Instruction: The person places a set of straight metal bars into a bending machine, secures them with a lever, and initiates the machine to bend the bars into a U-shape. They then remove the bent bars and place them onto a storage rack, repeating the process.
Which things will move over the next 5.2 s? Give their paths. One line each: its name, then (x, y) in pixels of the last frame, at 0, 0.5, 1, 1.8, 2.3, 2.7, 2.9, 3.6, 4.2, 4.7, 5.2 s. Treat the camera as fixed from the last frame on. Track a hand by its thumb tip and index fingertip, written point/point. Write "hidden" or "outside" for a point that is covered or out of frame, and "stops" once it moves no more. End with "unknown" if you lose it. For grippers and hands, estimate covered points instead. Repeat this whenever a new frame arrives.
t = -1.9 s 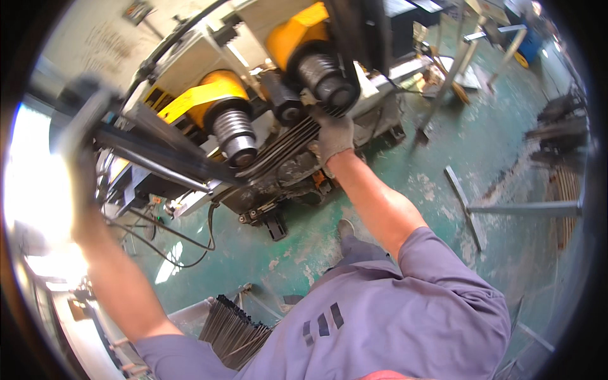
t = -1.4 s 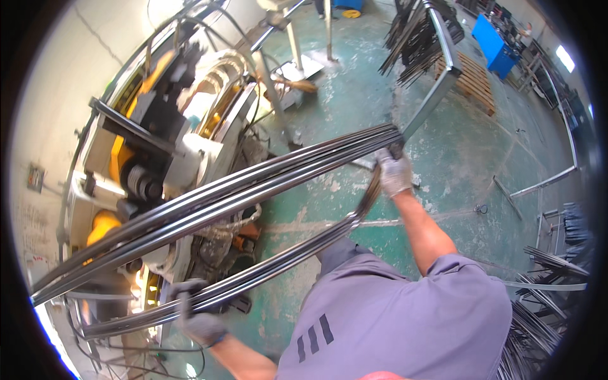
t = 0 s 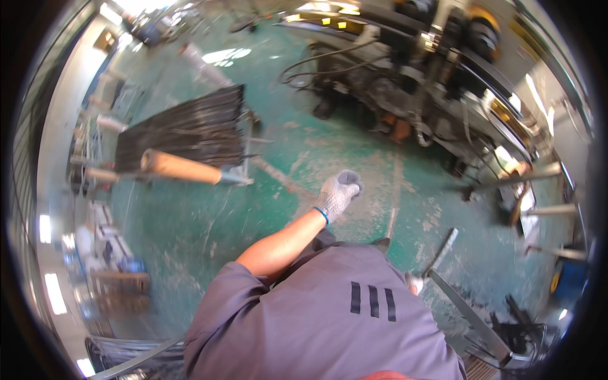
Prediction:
bundle of dark metal bars: hidden hidden hidden hidden (160, 154) (169, 159) (166, 155) (190, 142) (262, 111) (325, 51) (362, 22)
left hand: (353, 190)/(355, 181) (157, 156)/(154, 151) (147, 156)/(146, 154) (149, 154)/(147, 153) (151, 153)/(148, 151) (152, 154)/(148, 150) (151, 152)/(148, 150) (204, 143)/(211, 142) (203, 90)/(208, 95) (240, 15)/(244, 15) outside
right hand: (409, 273)/(412, 277) (336, 158)/(344, 153) (249, 149)/(260, 142) (229, 128)/(232, 127) (219, 142)/(227, 139) (232, 171)/(233, 169) (227, 168)/(230, 164) (269, 151)/(281, 145) (457, 156)/(455, 154) (465, 139)/(467, 137) (442, 72)/(440, 73)

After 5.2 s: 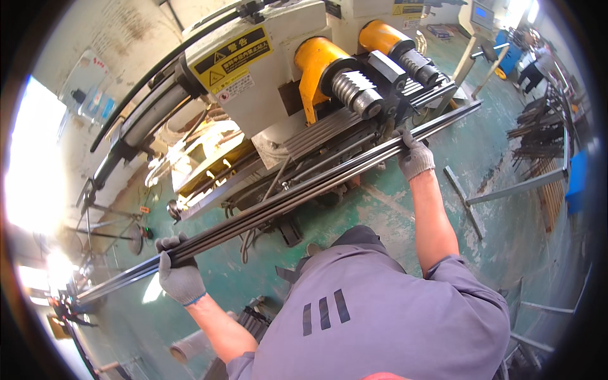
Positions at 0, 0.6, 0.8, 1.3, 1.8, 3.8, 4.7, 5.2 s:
bundle of dark metal bars: (337, 173) (351, 130) (356, 128) (372, 120) (381, 107) (390, 98) stops
left hand: (164, 254)/(162, 242) (195, 213)/(201, 209) (219, 191)/(225, 184) (213, 190)/(223, 182) (212, 191)/(219, 186) (240, 257)/(238, 246) (252, 199)/(261, 197) (213, 202)/(228, 191)
right hand: (406, 129)/(401, 129) (369, 114)/(368, 109) (370, 118)/(366, 113) (376, 118)/(372, 116) (402, 147)/(397, 150) (390, 193)/(392, 195) (404, 202)/(404, 205) (398, 115)/(397, 112)

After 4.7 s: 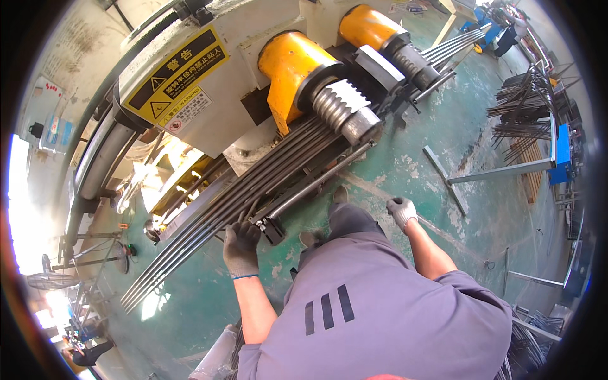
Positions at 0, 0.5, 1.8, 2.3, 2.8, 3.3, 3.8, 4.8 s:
bundle of dark metal bars: (378, 100) (374, 101) (354, 108) (357, 106) (361, 105) (361, 102) (360, 112) (366, 112)
left hand: (231, 228)/(240, 224) (191, 248)/(204, 231) outside outside outside outside outside outside
right hand: (390, 203)/(390, 205) (388, 120)/(385, 114) (371, 77)/(372, 68) (375, 79)/(374, 71) (378, 75)/(375, 70) (369, 78)/(370, 71) (372, 83)/(369, 78) (370, 87)/(367, 83)

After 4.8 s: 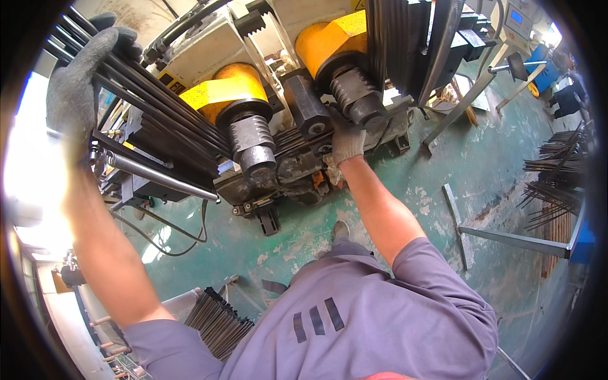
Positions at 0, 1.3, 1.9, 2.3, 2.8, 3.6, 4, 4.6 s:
bundle of dark metal bars: (299, 141) (551, 298) hidden hidden hidden hidden hidden hidden
left hand: (122, 26)/(137, 25) (446, 275)/(453, 263) (479, 270)/(478, 261) (431, 290)/(427, 283) (261, 374)/(257, 372) outside outside outside
right hand: (336, 112)/(339, 106) (564, 271)/(562, 274) (581, 219)/(580, 220) (506, 249)/(509, 249) (406, 248)/(407, 240) (249, 335)/(239, 324) (252, 336)/(248, 329) (243, 333)/(240, 324)

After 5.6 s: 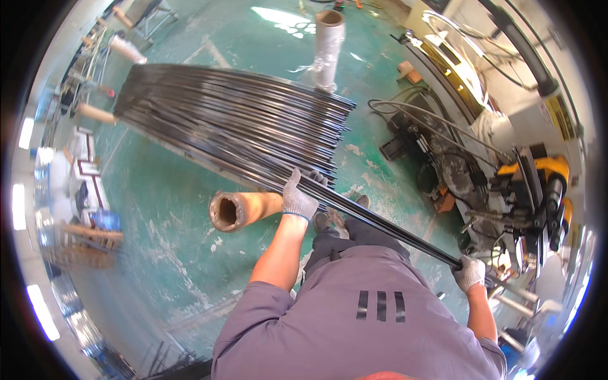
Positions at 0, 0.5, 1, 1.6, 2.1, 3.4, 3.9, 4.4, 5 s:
bundle of dark metal bars: (290, 178) (365, 201) (461, 189) (506, 191) (515, 203) (542, 215) (549, 204) (568, 136) (560, 131)
left hand: (298, 169)/(308, 172) (344, 141)/(348, 143) (502, 151)/(503, 143) (473, 71)/(474, 74) (501, 108)/(503, 110) (503, 109)/(503, 112) (486, 87)/(490, 94) outside/(392, 3) (401, 4)/(408, 12)
right hand: (453, 263)/(459, 263) (478, 276)/(479, 274) (500, 245)/(500, 242) (537, 230)/(534, 228) (529, 212)/(526, 211) (499, 236)/(492, 231) (474, 222)/(468, 225) (442, 239)/(437, 242) (440, 225)/(436, 228)

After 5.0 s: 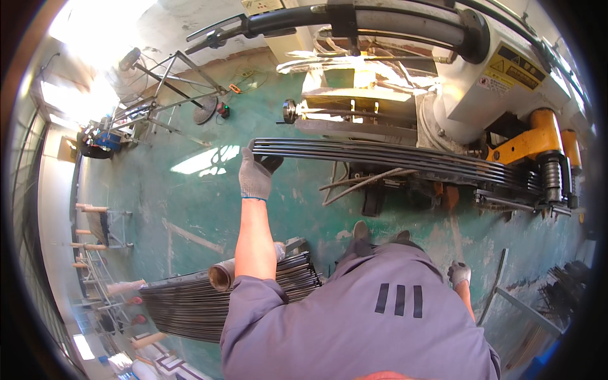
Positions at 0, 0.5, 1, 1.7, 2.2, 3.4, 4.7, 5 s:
bundle of dark metal bars: (540, 182) (560, 179) (554, 188) (554, 188) (554, 188) (550, 182) stops
left hand: (245, 148)/(259, 139) (241, 146)/(254, 140) (384, 192)/(382, 181) (420, 186)/(425, 191) (412, 166)/(425, 172) unknown
right hand: (453, 261)/(451, 264) (456, 256)/(455, 261) (486, 228)/(484, 232) (473, 273)/(469, 280) (499, 238)/(496, 240) (553, 171)/(553, 167) stops

